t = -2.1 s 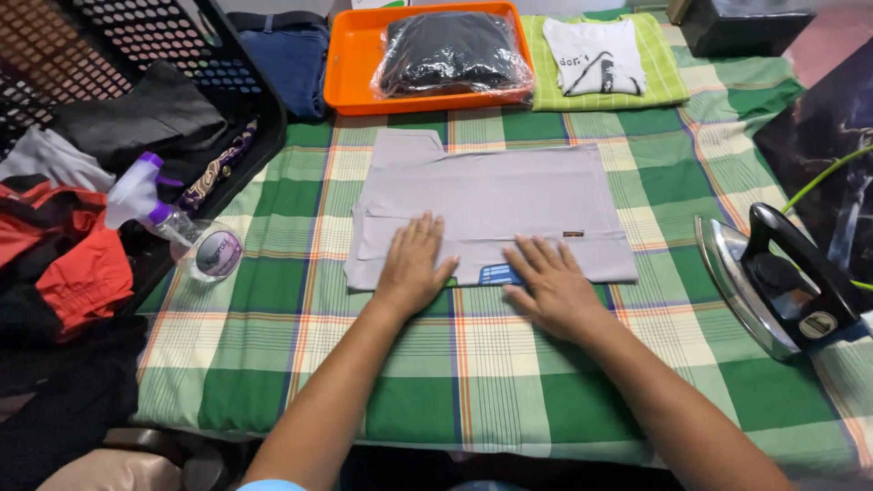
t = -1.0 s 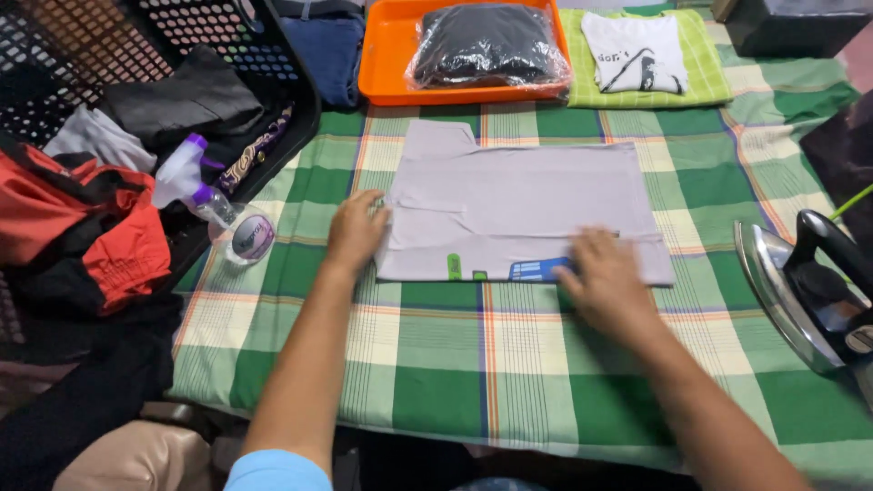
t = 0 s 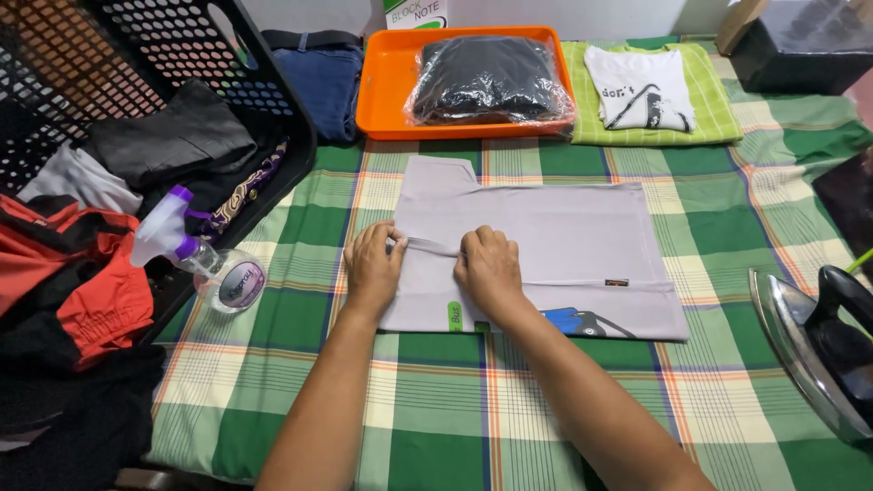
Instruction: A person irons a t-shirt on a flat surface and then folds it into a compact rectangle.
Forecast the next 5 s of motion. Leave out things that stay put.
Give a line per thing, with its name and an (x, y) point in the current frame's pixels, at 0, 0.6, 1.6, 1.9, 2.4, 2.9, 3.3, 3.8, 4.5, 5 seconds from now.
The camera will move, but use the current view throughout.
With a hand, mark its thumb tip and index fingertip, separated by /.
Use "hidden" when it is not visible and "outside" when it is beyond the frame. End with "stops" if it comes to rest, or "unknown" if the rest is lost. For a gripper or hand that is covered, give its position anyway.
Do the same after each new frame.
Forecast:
black and silver iron with green cord: (824, 351) (824, 351) (824, 351) (824, 351) (824, 351) (824, 351) (832, 356) (579, 305) (601, 304) (658, 312)
left hand: (406, 242)/(399, 242) (406, 239)/(389, 217) (485, 290)/(460, 251) (474, 291)/(466, 255) (467, 287)/(464, 257) (482, 300)/(460, 251) (483, 300)/(454, 251) (470, 290)/(466, 258) (477, 297)/(459, 256) (477, 300)/(444, 253)
right hand: (461, 259)/(466, 253) (458, 261)/(458, 239) (633, 340)/(652, 295) (631, 341)/(649, 296) (633, 338)/(643, 296) (770, 297)/(808, 299) (788, 299)/(853, 316) (535, 311)/(557, 283) (561, 308)/(588, 276) (615, 310)/(646, 281)

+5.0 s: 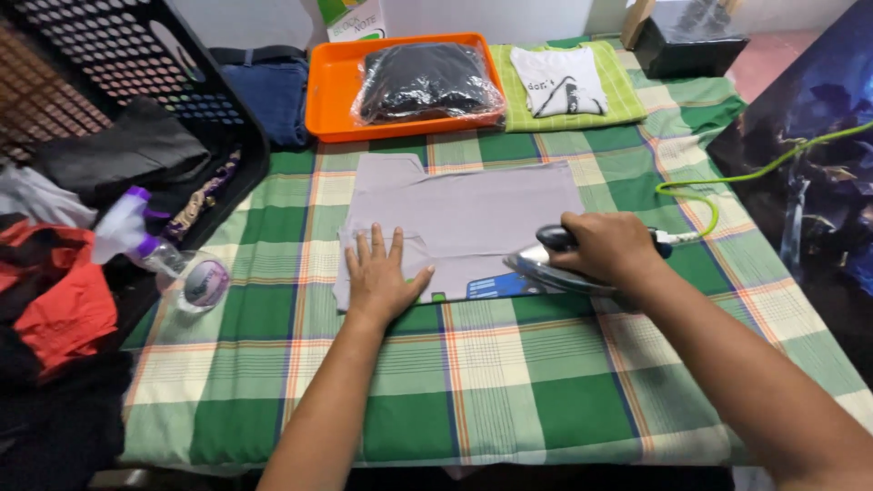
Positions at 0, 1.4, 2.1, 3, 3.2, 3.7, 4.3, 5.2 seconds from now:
black and silver iron with green cord: (589, 263) (411, 229) (419, 286) (479, 274) (507, 278) (604, 296) (554, 269) (699, 272)
left hand: (431, 270)/(398, 232) (403, 340)/(360, 305) (351, 343)/(316, 316) (394, 256)/(395, 230) (412, 255)/(398, 229) (430, 263)/(396, 230) (428, 261)/(396, 230) (422, 264)/(394, 229)
right hand: (550, 261)/(573, 234) (372, 225)/(396, 201) (386, 295)/(396, 262) (441, 277)/(459, 250) (463, 280)/(485, 254) (561, 300)/(583, 270) (513, 273)/(535, 246) (658, 245)/(703, 254)

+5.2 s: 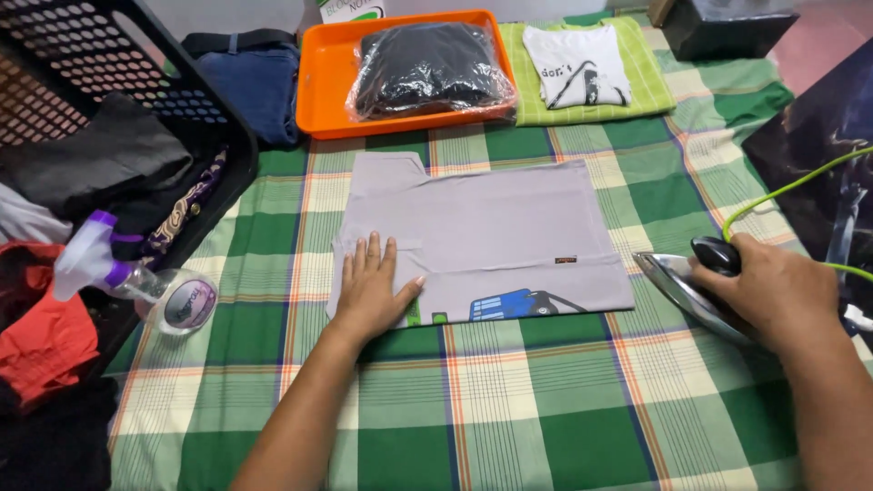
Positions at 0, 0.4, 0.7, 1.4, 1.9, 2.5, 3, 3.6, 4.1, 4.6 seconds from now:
light gray t-shirt with vehicle print: (477, 243) (477, 243) (482, 245) (474, 240) (477, 263) stops
black and silver iron with green cord: (730, 295) (751, 292) stops
left hand: (422, 278)/(392, 238) (398, 211)/(388, 186) (397, 165)/(395, 148) (381, 167)/(384, 158) (386, 274)/(388, 261) (389, 285)/(386, 266) (391, 289)/(389, 278) (440, 335)/(409, 296) (353, 227)/(342, 233) (344, 223)/(340, 225)
right hand: (684, 264)/(736, 273) (666, 208)/(704, 196) (575, 165)/(566, 156) (583, 170)/(576, 166) (581, 229)/(586, 223) (587, 236)/(585, 228) (588, 246)/(590, 241) (592, 251)/(593, 240) (586, 208)/(606, 209) (590, 202)/(599, 205)

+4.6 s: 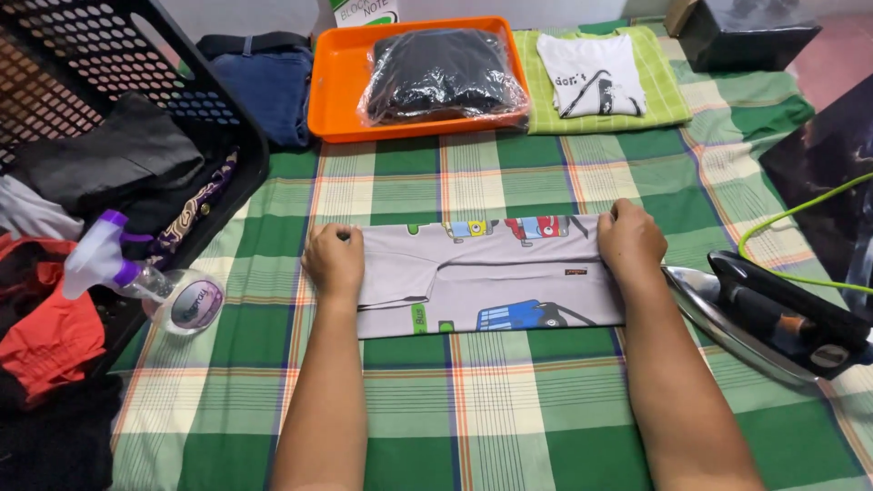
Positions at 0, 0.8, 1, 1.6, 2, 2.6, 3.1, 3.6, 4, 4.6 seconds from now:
black and silver iron with green cord: (772, 321) (772, 321) (772, 321) (772, 321) (772, 321) (772, 321) (749, 310) (522, 238) (535, 235) (581, 225)
left hand: (354, 232)/(349, 234) (412, 240)/(378, 220) (413, 243)/(376, 221) (439, 271)/(405, 232) (451, 261)/(439, 227) (404, 248)/(371, 225) (436, 252)/(415, 221) (432, 259)/(425, 228) stops
right hand: (603, 217)/(612, 220) (542, 247)/(578, 209) (541, 244)/(578, 209) (494, 267)/(502, 232) (460, 268)/(460, 238) (562, 254)/(585, 222) (694, 246)/(741, 281) (471, 229)/(496, 214) (487, 220)/(512, 206) (539, 218)/(559, 202)

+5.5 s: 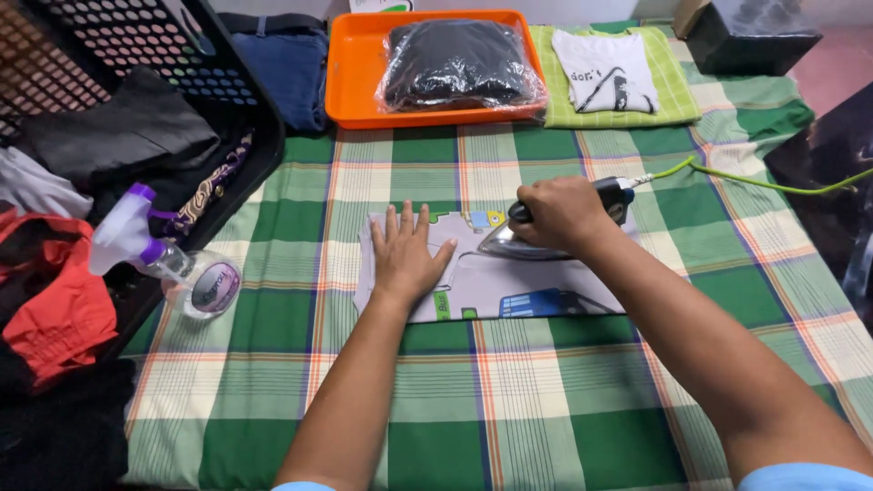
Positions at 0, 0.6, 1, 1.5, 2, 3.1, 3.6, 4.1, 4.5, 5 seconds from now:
black and silver iron with green cord: (555, 229) (549, 237) (552, 234) (613, 225) (625, 216) (445, 219) (446, 216) (447, 218) (445, 216) (461, 224)
left hand: (456, 243)/(424, 209) (460, 242)/(426, 211) (458, 243)/(425, 210) (458, 244)/(425, 211) (452, 239)/(406, 204) (399, 275)/(371, 242) (401, 274)/(372, 244) (401, 275)/(366, 245) (400, 274)/(366, 246) (372, 250)/(362, 224)
right hand: (514, 228)/(532, 207) (507, 241)/(520, 220) (510, 237)/(524, 215) (570, 220)/(589, 200) (578, 199)/(602, 186) (398, 207)/(415, 192) (401, 206)/(413, 191) (403, 215)/(416, 195) (400, 203)/(414, 190) (415, 215)/(428, 196)

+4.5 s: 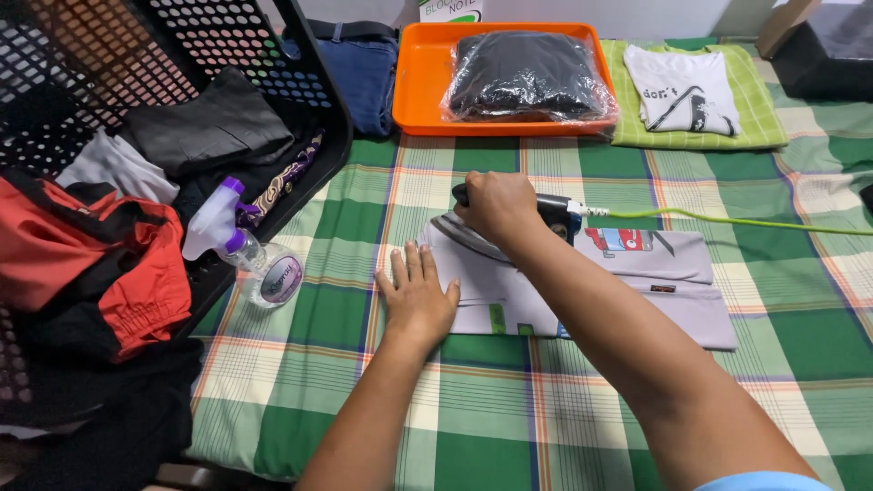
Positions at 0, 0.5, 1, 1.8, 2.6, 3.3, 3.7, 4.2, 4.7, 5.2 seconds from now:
black and silver iron with green cord: (507, 228) (524, 237) (518, 242) (505, 265) (512, 292) (581, 260) (574, 269) (506, 263) (509, 280) (658, 283)
left hand: (457, 282)/(424, 251) (432, 256)/(422, 229) (423, 256)/(434, 228) (411, 252)/(432, 231) (409, 252)/(432, 230) (476, 268)/(463, 234) (468, 265)/(462, 235) (413, 258)/(437, 238) (410, 256)/(435, 236) (467, 256)/(467, 224)
right hand: (463, 211)/(478, 199) (477, 224)/(492, 206) (477, 235)/(487, 218) (456, 263)/(469, 245) (466, 291)/(475, 271) (530, 248)/(541, 231) (529, 262)/(538, 245) (456, 251)/(475, 236) (459, 276)/(475, 258) (607, 260)/(627, 239)

